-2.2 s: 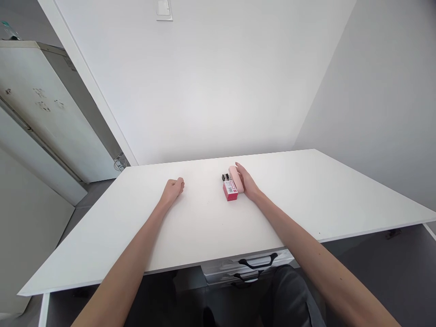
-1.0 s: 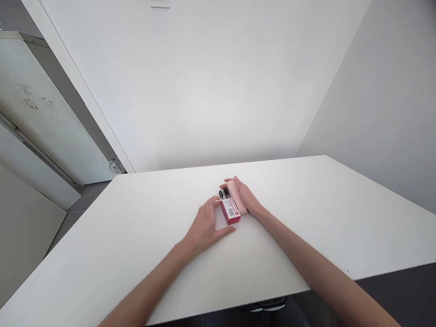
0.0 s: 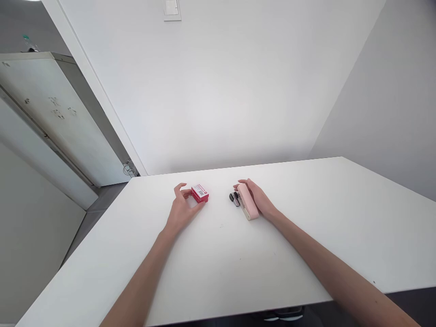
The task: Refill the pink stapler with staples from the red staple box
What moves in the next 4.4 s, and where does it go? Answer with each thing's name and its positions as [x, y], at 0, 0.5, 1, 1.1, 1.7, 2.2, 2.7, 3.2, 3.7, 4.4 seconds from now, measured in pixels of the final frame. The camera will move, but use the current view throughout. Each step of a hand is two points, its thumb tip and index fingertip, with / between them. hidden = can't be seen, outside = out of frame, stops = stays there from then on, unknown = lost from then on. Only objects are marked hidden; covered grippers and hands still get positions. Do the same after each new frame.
pink stapler: [248, 202] [248, 202] [248, 202] [248, 202] [248, 202] [248, 201] [243, 206] [243, 205] [242, 205] [234, 203]
red and white staple box: [200, 191] [193, 196] [186, 197] [183, 198] [179, 201] [175, 206] [168, 213] stops
red and white staple box: [200, 196] [194, 202] [197, 197] [176, 205] stops
red and white staple box: [200, 201] [205, 196] [205, 198] [205, 198] [207, 199] [191, 197] [181, 198] stops
small black and white stapler: [234, 198] [234, 198] [234, 198] [234, 198] [234, 198] [234, 198] [225, 201] [193, 189] [182, 190] [185, 194]
left hand: [205, 202]/[187, 186] [197, 206]/[182, 186] [193, 202]/[176, 185] [191, 202]/[175, 185] [209, 208]/[212, 200] [191, 198]/[193, 196] [227, 217]/[234, 208] [203, 202]/[203, 198] [196, 202]/[196, 196] [225, 211]/[226, 206]
right hand: [247, 179]/[238, 183] [248, 179]/[238, 183] [247, 179]/[238, 183] [247, 180]/[238, 183] [247, 179]/[237, 183] [236, 194]/[234, 185] [232, 200]/[228, 188] [233, 199]/[230, 189] [233, 199]/[233, 189] [229, 203]/[227, 198]

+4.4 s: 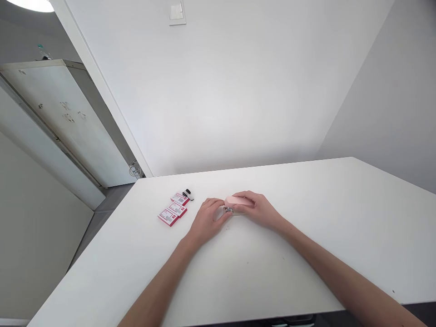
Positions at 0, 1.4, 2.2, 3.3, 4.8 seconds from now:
pink stapler: [239, 204] [239, 206] [240, 207] [235, 213] [238, 204]
left hand: [231, 213]/[231, 207] [235, 219]/[236, 215] [235, 218]/[236, 216] [236, 219]/[235, 223] [203, 192]/[203, 194]
right hand: [235, 205]/[232, 199] [237, 200]/[230, 200] [237, 201]/[231, 200] [236, 207]/[228, 208] [235, 202]/[234, 197]

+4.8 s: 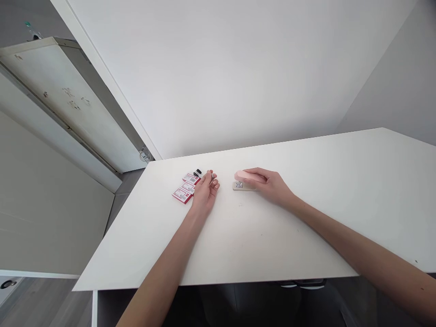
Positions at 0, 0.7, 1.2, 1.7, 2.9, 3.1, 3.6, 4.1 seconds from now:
pink stapler: [249, 180] [239, 179] [239, 179] [240, 178] [208, 170] stops
red and white staple box: [191, 179] [191, 179] [191, 179] [191, 179] hidden hidden hidden [207, 186]
strip of metal staples: [212, 180] [241, 184] [242, 186] [261, 161] [257, 167] stops
left hand: [212, 170]/[212, 172] [242, 179]/[239, 174] [244, 181]/[241, 175] [253, 202]/[257, 191] [213, 180]/[197, 168] [211, 180]/[197, 169] [212, 181]/[193, 171] [210, 183]/[198, 172]
right hand: [246, 177]/[243, 174] [244, 184]/[236, 174] [242, 190]/[235, 184] [258, 163]/[258, 163] [254, 167]/[254, 169] stops

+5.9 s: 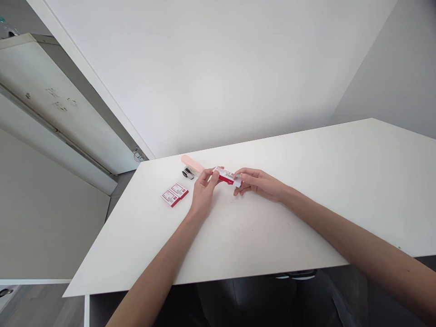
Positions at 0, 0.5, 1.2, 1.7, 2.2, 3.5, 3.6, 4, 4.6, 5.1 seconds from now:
red and white staple box: [226, 176] [222, 180] [227, 182] [226, 181] [230, 184] [224, 180] [218, 176] [185, 171] [191, 182] [187, 184]
left hand: [217, 171]/[220, 174] [212, 168]/[215, 180] [223, 172]/[216, 181] [223, 172]/[219, 180] [227, 174]/[228, 182] [234, 187]/[227, 171] [225, 182]/[217, 164] [197, 174]/[177, 161] [197, 183]/[184, 165] [233, 197]/[238, 195]

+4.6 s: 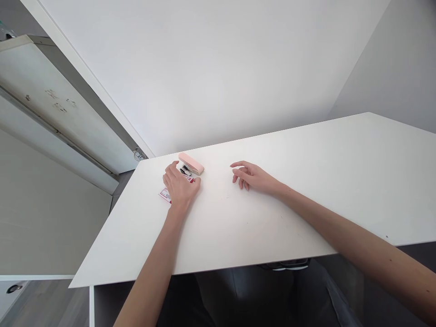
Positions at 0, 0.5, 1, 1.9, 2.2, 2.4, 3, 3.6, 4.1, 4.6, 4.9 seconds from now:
left hand: [194, 180]/[180, 163] [227, 192]/[233, 191] [229, 194]/[234, 194] [224, 194]/[229, 194] stops
right hand: [233, 170]/[230, 169] [232, 172]/[229, 173] [231, 174]/[231, 179] [230, 174]/[231, 183] [228, 175]/[230, 183] [228, 175]/[230, 182] [228, 176]/[231, 185] stops

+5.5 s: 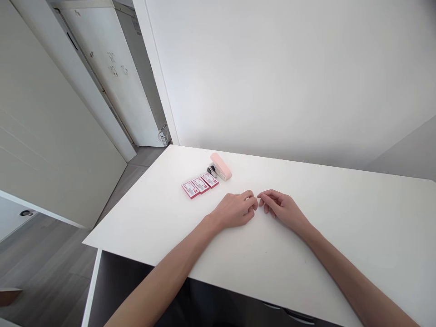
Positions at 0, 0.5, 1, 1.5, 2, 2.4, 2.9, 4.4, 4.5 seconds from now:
pink stapler: [221, 166] [221, 166] [221, 166] [221, 164] [228, 167] [255, 178] [256, 179] [270, 190] [271, 191]
left hand: [248, 208]/[252, 209] [248, 208]/[253, 210] [235, 189]/[239, 181] [232, 187]/[227, 172] [237, 189]/[235, 174] [250, 201]/[258, 185] [243, 193]/[244, 180] [249, 203]/[264, 195] [249, 203]/[264, 197]
right hand: [261, 195]/[259, 202] [262, 195]/[259, 202] [263, 194]/[259, 201] [263, 193]/[259, 201] [262, 193]/[259, 200] [274, 184]/[270, 191] [272, 186]/[275, 178] [265, 191]/[266, 183] [265, 191]/[266, 183]

